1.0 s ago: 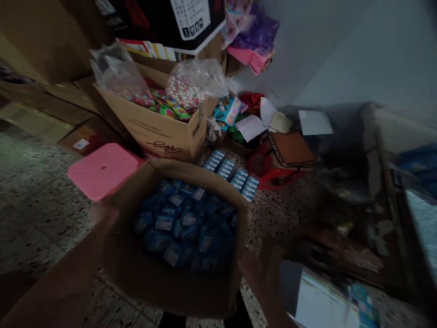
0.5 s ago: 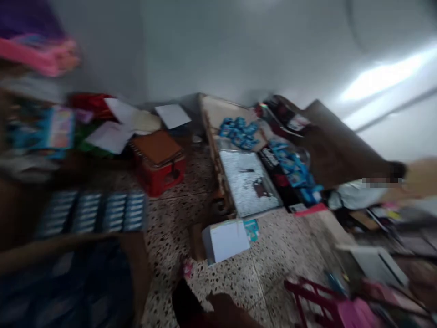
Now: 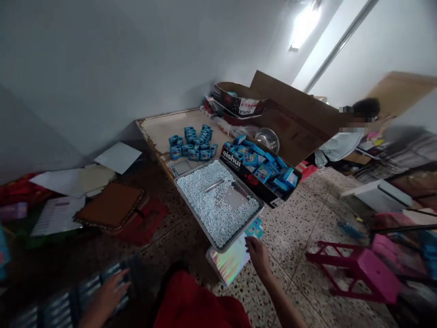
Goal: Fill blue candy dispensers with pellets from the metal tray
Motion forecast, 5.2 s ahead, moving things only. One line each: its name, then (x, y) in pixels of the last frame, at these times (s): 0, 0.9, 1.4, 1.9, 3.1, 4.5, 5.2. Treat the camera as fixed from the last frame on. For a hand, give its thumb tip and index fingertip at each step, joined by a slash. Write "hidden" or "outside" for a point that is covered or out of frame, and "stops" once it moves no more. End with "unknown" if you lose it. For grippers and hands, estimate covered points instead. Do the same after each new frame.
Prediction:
narrow metal scoop: (214, 186) (228, 192) (209, 224) (215, 180) (222, 185) (218, 197) (220, 178)
blue candy dispenser: hidden (230, 142) (214, 148) (209, 159) (208, 162) (224, 177) (219, 170)
left hand: (134, 269)/(143, 263) (225, 144)/(230, 137) (212, 149)/(214, 145) (207, 159)/(210, 157) (207, 162)/(210, 160) (223, 178)/(224, 175) (217, 171)/(222, 170)
right hand: (250, 239)/(245, 237) (235, 201)/(232, 201) (215, 230)/(211, 231) (217, 182)/(214, 186) (222, 184)/(220, 188) (213, 197)/(215, 196) (218, 179)/(218, 182)

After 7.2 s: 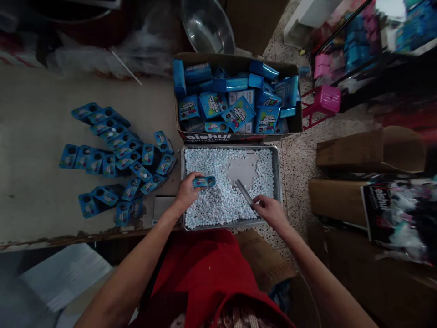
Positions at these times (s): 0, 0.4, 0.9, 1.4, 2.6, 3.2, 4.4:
narrow metal scoop: (245, 193) (232, 193) (224, 193) (255, 197) (239, 196) (227, 193) (237, 189)
blue candy dispenser: (203, 182) (197, 185) (205, 188) (126, 116) (147, 113) stops
blue candy dispenser: (188, 108) (188, 108) (188, 108) (188, 108) (188, 158) (205, 174) (217, 173)
left hand: (200, 187)/(203, 178) (199, 190)/(197, 179) (203, 193)/(206, 184) (136, 128)/(124, 111) (184, 153)/(177, 151) (211, 185)/(204, 173) (221, 176)/(214, 169)
right hand: (254, 205)/(253, 205) (237, 196)/(235, 196) (236, 196)/(234, 198) (264, 205)/(261, 206) (244, 210)/(240, 208) (232, 204)/(230, 202) (235, 196)/(234, 193)

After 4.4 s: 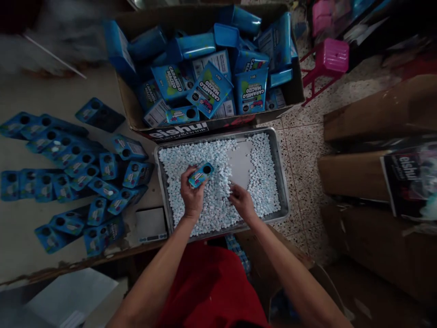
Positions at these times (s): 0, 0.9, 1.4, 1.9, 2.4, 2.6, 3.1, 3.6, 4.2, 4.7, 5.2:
narrow metal scoop: (230, 189) (215, 193) (227, 184) (232, 194) (214, 190) (216, 192) (228, 191) (230, 196) (210, 200) (247, 202) (222, 200)
blue candy dispenser: (201, 175) (195, 177) (196, 161) (190, 170) (195, 179) (193, 179) (202, 176) (194, 171) (193, 185) (185, 188) (174, 190)
left hand: (206, 178)/(196, 170) (197, 183)/(193, 173) (202, 166)/(192, 159) (195, 174)/(188, 164) (192, 185)/(196, 174) (192, 184)/(191, 173) (208, 182)/(198, 175) (197, 178)/(192, 167) (189, 190)/(191, 180) (189, 193)/(187, 182) (177, 197)/(174, 186)
right hand: (229, 198)/(227, 193) (226, 210)/(231, 208) (229, 187)/(225, 186) (237, 205)/(232, 201) (222, 204)/(226, 202) (229, 208)/(232, 206) (230, 196)/(227, 195) (236, 211)/(233, 207) (215, 212)/(220, 208) (265, 207)/(260, 208) (234, 199)/(230, 199)

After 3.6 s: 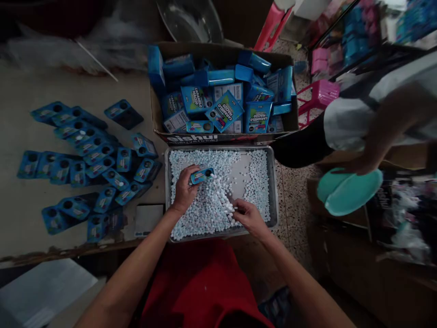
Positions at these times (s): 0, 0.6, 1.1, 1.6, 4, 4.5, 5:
narrow metal scoop: (229, 201) (214, 201) (242, 210) (221, 204) hidden hidden (223, 190)
blue candy dispenser: (201, 175) (197, 187) (190, 189) (180, 190) hidden hidden hidden
bunch of blue candy dispensers: (92, 167) (92, 167) (92, 167) (92, 167) (46, 132) (47, 119) (47, 119)
blue candy dispenser: hidden hidden hidden hidden (19, 210) (8, 190) outside
left hand: (203, 181)/(200, 171) (194, 191)/(197, 182) (193, 194)/(193, 184) (182, 196)/(181, 185) unknown
right hand: (233, 215)/(231, 211) (218, 211)/(223, 209) (258, 216)/(253, 216) (232, 204)/(228, 204) (88, 149)/(89, 108) (156, 159)/(156, 162) (228, 193)/(227, 186)

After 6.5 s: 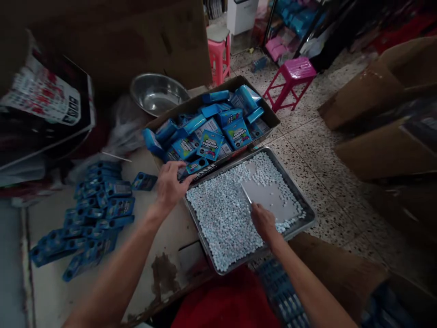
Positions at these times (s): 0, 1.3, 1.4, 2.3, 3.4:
narrow metal scoop: (247, 196) (251, 213) (252, 216) (243, 217) (253, 214)
blue candy dispenser: (196, 167) (224, 186) (222, 186) (223, 197) (228, 194)
left hand: (194, 177)/(189, 168) (225, 191)/(221, 182) (218, 191)/(220, 182) (221, 200)/(221, 191) (227, 198)/(227, 190)
right hand: (256, 211)/(253, 210) (252, 228)/(249, 226) (255, 233)/(252, 232) (253, 234)/(256, 229) (264, 236)/(262, 235)

